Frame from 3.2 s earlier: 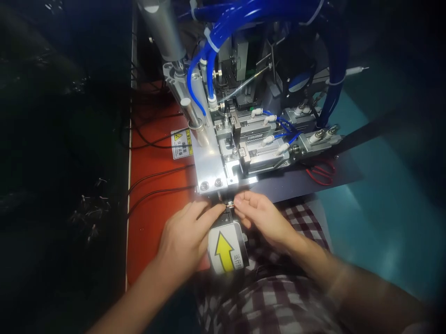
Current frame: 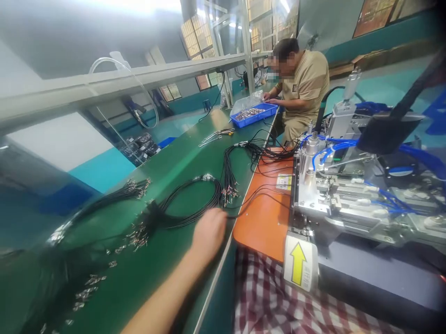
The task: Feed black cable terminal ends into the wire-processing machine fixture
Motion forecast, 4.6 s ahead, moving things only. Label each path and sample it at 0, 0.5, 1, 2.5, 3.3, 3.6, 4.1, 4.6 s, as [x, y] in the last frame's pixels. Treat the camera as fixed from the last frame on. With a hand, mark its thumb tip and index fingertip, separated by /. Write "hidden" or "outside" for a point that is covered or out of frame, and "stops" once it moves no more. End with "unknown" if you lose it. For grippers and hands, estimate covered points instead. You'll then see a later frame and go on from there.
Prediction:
black cable with stripped wire ends: hidden hidden [205, 208] [277, 240] [310, 232] stops
left hand: [226, 220]/[231, 217] [205, 216]/[202, 209] [207, 214]/[206, 209] [260, 245]/[262, 245] [310, 232]/[313, 235] [309, 237]/[306, 246] [311, 239]/[309, 243] [311, 234]/[306, 237]

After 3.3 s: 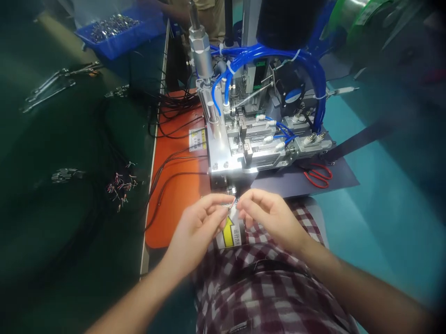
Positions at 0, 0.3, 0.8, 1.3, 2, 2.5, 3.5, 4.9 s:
black cable with stripped wire ends: [229, 205] [228, 211] [227, 211] [230, 207] [229, 200] [231, 202] [229, 209] [235, 197]
left hand: [229, 208]/[233, 204] [229, 214]/[229, 223] [231, 216]/[231, 219] [230, 208]/[227, 211] [228, 200]/[225, 207] [230, 202]/[227, 208] [230, 206]/[227, 212] [234, 198]/[233, 200]
right hand: [239, 203]/[241, 213] [232, 204]/[235, 212] [232, 209]/[239, 217] [232, 203]/[242, 216] [229, 193]/[235, 203] [234, 196]/[238, 205] [232, 208]/[235, 214] [238, 198]/[242, 206]

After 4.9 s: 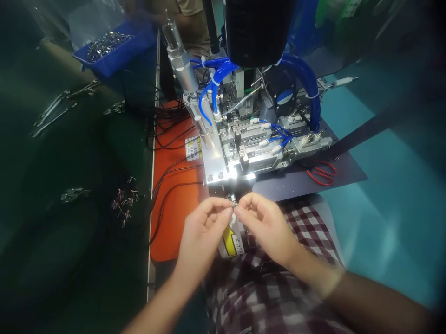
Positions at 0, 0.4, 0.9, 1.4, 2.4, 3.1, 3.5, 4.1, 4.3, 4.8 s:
black cable with stripped wire ends: [233, 208] [226, 215] [226, 211] [228, 211] [230, 214] [232, 216] stops
left hand: [232, 210]/[232, 211] [228, 209]/[223, 218] [227, 211]/[222, 220] [226, 211]/[223, 221] [228, 214]/[227, 217] [233, 218]/[230, 222] [235, 218]/[232, 221] [237, 220]/[231, 224] stops
right hand: [236, 209]/[241, 216] [231, 219]/[233, 222] [229, 209]/[230, 214] [232, 209]/[234, 214] [231, 215]/[236, 219] [231, 216]/[238, 221] [236, 217]/[242, 224] [237, 216]/[240, 220] [236, 221]/[239, 225] [234, 218]/[240, 223]

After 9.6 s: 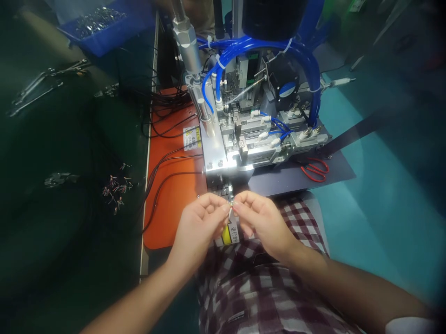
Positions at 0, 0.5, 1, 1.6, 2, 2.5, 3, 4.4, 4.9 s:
black cable with stripped wire ends: [231, 208] [229, 189] stops
left hand: [233, 204]/[228, 213] [220, 194]/[227, 191] stops
right hand: [232, 202]/[237, 212] [234, 183]/[241, 192] [232, 184]/[239, 193] [233, 184]/[238, 192] [235, 186]/[237, 192] [234, 185]/[238, 191] [235, 187]/[238, 192] [236, 188]/[237, 193] [234, 186]/[236, 189]

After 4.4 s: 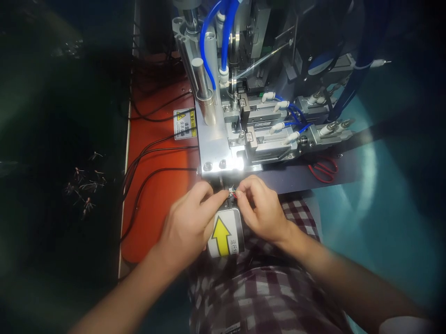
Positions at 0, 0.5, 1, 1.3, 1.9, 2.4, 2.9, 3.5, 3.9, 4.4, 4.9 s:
left hand: [217, 204]/[226, 194] [215, 203]/[226, 194] [217, 204]/[226, 194] [217, 204]/[227, 194] [216, 204]/[227, 194] [216, 204]/[226, 194] [215, 204]/[226, 193] [209, 204]/[222, 196] [209, 204]/[221, 196] [212, 203]/[226, 197] [197, 211]/[217, 199]
right hand: [239, 193]/[240, 198] [236, 189]/[238, 193] [239, 188]/[243, 200] [239, 197]/[239, 202] [233, 184]/[237, 191] [240, 184]/[239, 190] [235, 187]/[240, 196] [237, 185]/[239, 198] [237, 183]/[241, 197] [236, 187]/[242, 198] [236, 189]/[243, 199]

